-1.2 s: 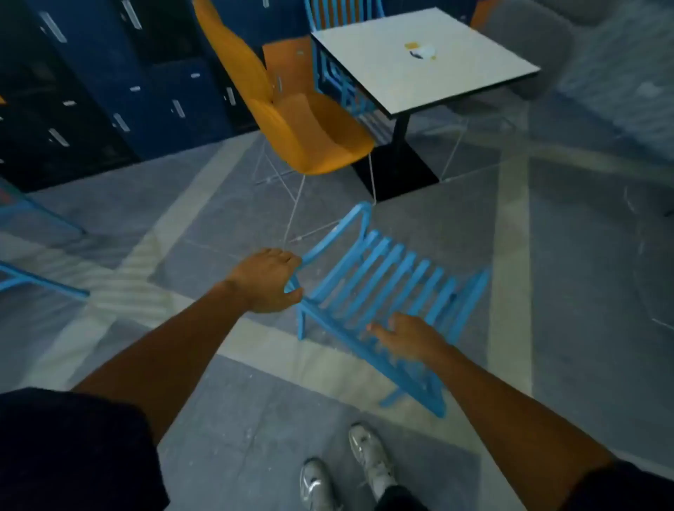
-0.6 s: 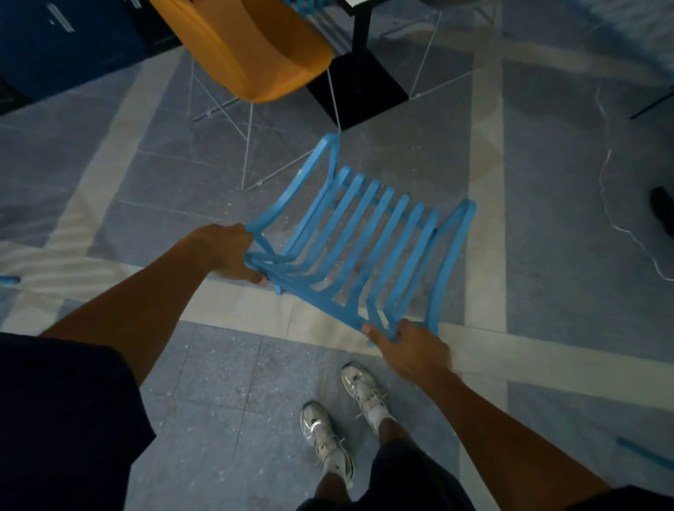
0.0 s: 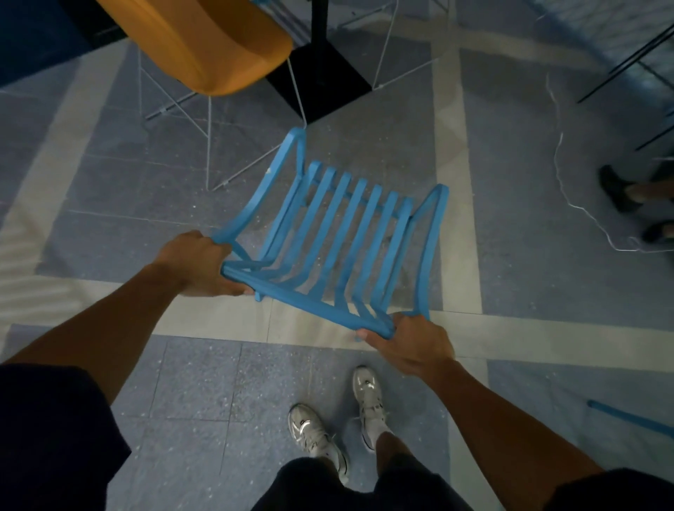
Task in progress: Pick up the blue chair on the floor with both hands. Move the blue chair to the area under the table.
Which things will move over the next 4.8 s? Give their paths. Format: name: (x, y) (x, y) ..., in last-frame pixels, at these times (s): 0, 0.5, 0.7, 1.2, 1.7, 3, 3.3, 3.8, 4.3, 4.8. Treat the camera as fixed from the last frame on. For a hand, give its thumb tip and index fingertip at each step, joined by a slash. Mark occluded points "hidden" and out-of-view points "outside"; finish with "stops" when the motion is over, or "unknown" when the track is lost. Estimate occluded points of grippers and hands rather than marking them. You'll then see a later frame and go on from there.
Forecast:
blue slatted metal armchair: (337, 242) (393, 231) (422, 218) (471, 193) (501, 159) (596, 107) (600, 103) (596, 97) (576, 75) (547, 53)
left hand: (252, 289)/(221, 269) (338, 290)/(300, 271) (381, 284)/(336, 268) (447, 264)/(394, 254) (487, 224)/(436, 224) (614, 162)/(596, 180) (594, 160)/(591, 173) (581, 159)/(580, 172) (557, 136)/(557, 147) (533, 111)/(537, 119)
right hand: (359, 331)/(390, 329) (467, 285)/(476, 298) (502, 266)/(507, 277) (547, 234)/(547, 238) (573, 188)/(580, 197) (645, 117)/(647, 123) (653, 112)/(653, 122) (653, 106)/(663, 108) (630, 82)/(640, 85) (602, 61)/(609, 65)

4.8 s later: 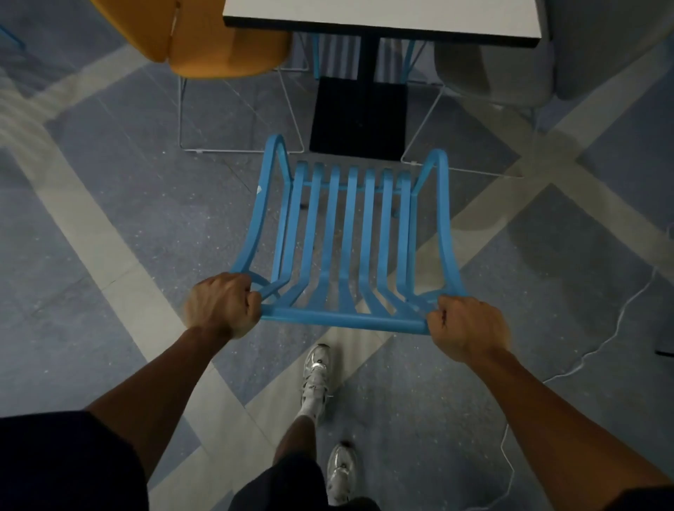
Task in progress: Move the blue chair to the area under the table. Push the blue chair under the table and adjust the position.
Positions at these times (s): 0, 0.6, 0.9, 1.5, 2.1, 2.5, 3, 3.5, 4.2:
blue slatted metal armchair: (349, 240) (348, 164) (352, 136) (360, 115) (359, 115) (359, 109) (356, 118) (355, 112) (352, 112)
left hand: (252, 290)/(247, 303) (264, 204)/(261, 214) (272, 177)/(269, 185) (281, 153)/(277, 163) (283, 149)/(277, 162) (279, 143)/(274, 151) (280, 150)/(273, 165) (279, 150)/(273, 161) (277, 149)/(268, 159)
right hand: (439, 310)/(449, 324) (435, 230)/(443, 238) (438, 198)/(448, 210) (440, 176)/(452, 186) (442, 173)/(452, 185) (437, 167)/(447, 177) (442, 173)/(451, 184) (440, 166)/(450, 178) (436, 165)/(445, 177)

